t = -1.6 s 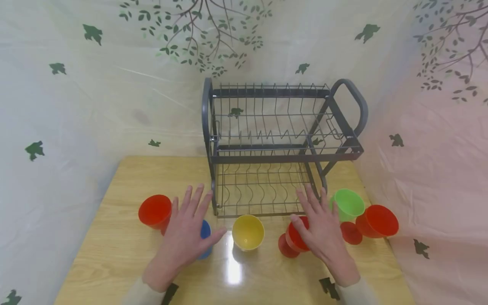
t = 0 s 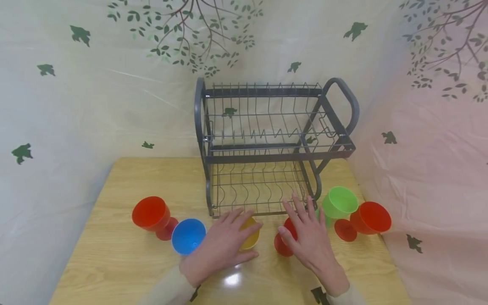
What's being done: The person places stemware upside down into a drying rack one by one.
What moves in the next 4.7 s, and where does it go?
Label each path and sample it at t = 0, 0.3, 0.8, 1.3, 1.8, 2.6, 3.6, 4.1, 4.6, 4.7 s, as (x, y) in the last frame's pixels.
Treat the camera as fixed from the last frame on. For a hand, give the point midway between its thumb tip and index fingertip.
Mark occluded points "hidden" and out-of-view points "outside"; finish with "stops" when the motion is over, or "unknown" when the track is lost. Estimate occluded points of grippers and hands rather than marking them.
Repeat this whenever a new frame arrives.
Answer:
yellow plastic wine glass: (246, 234) (246, 234) (241, 234) (237, 230) (237, 226) (238, 214) (246, 206) (252, 201) (255, 199) (256, 199)
left hand: (261, 239) (260, 237) (256, 234) (241, 226) (228, 220) (211, 210) (215, 201) (222, 197) (226, 196) (227, 196)
right hand: (282, 214) (282, 214) (281, 215) (280, 215) (282, 212) (291, 205) (279, 203) (271, 201) (266, 199) (267, 199)

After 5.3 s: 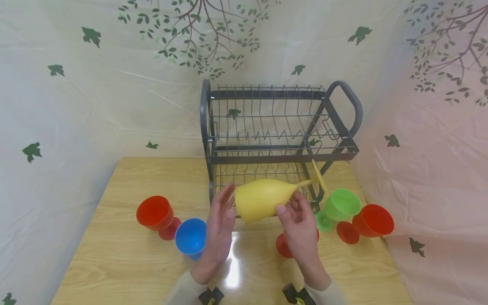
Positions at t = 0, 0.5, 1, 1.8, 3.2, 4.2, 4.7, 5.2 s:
yellow plastic wine glass: (271, 196) (290, 192) (309, 186) (361, 146) (359, 92) (338, 97) (331, 103) (329, 104)
left hand: (233, 195) (227, 191) (223, 176) unknown
right hand: (282, 197) (300, 194) (319, 188) (367, 150) (363, 91) (343, 93) (334, 95) (334, 97)

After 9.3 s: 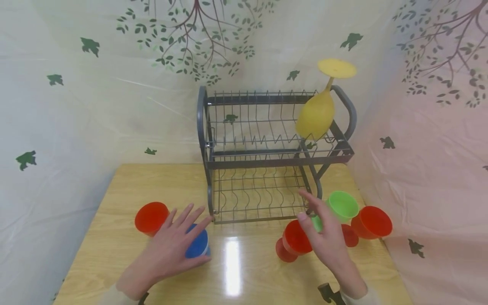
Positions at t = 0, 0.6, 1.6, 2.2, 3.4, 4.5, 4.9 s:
blue plastic wine glass: (196, 243) (196, 243) (200, 246) (210, 244) (232, 220) (247, 204) (251, 204)
left hand: (213, 237) (209, 246) (209, 247) (212, 240) (204, 207) (214, 194) (219, 195)
right hand: (300, 202) (298, 202) (296, 202) (294, 204) (298, 201) (282, 204) (276, 205)

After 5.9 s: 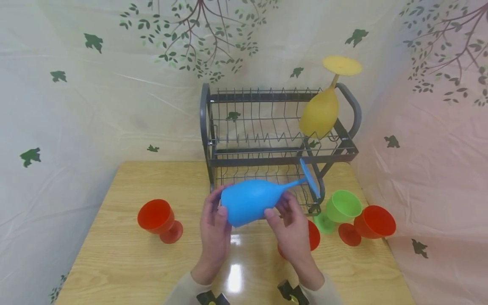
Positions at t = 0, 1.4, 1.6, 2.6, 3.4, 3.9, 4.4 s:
blue plastic wine glass: (259, 198) (286, 190) (293, 187) (341, 143) (324, 102) (308, 100) (296, 102)
left hand: (227, 195) (216, 182) (218, 178) stops
right hand: (271, 198) (298, 189) (305, 187) (349, 145) (331, 102) (313, 97) (302, 99)

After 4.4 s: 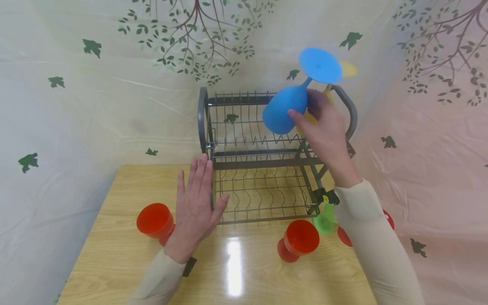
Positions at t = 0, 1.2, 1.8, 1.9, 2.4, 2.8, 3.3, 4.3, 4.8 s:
blue plastic wine glass: (291, 103) (280, 110) stops
left hand: (219, 177) (219, 177) (220, 177) (220, 177) (220, 178) (219, 178) (218, 176) (202, 193) (184, 203)
right hand: (298, 100) (286, 106) (286, 106) (287, 107) (299, 113) (307, 122) (312, 138) (288, 175) (282, 186)

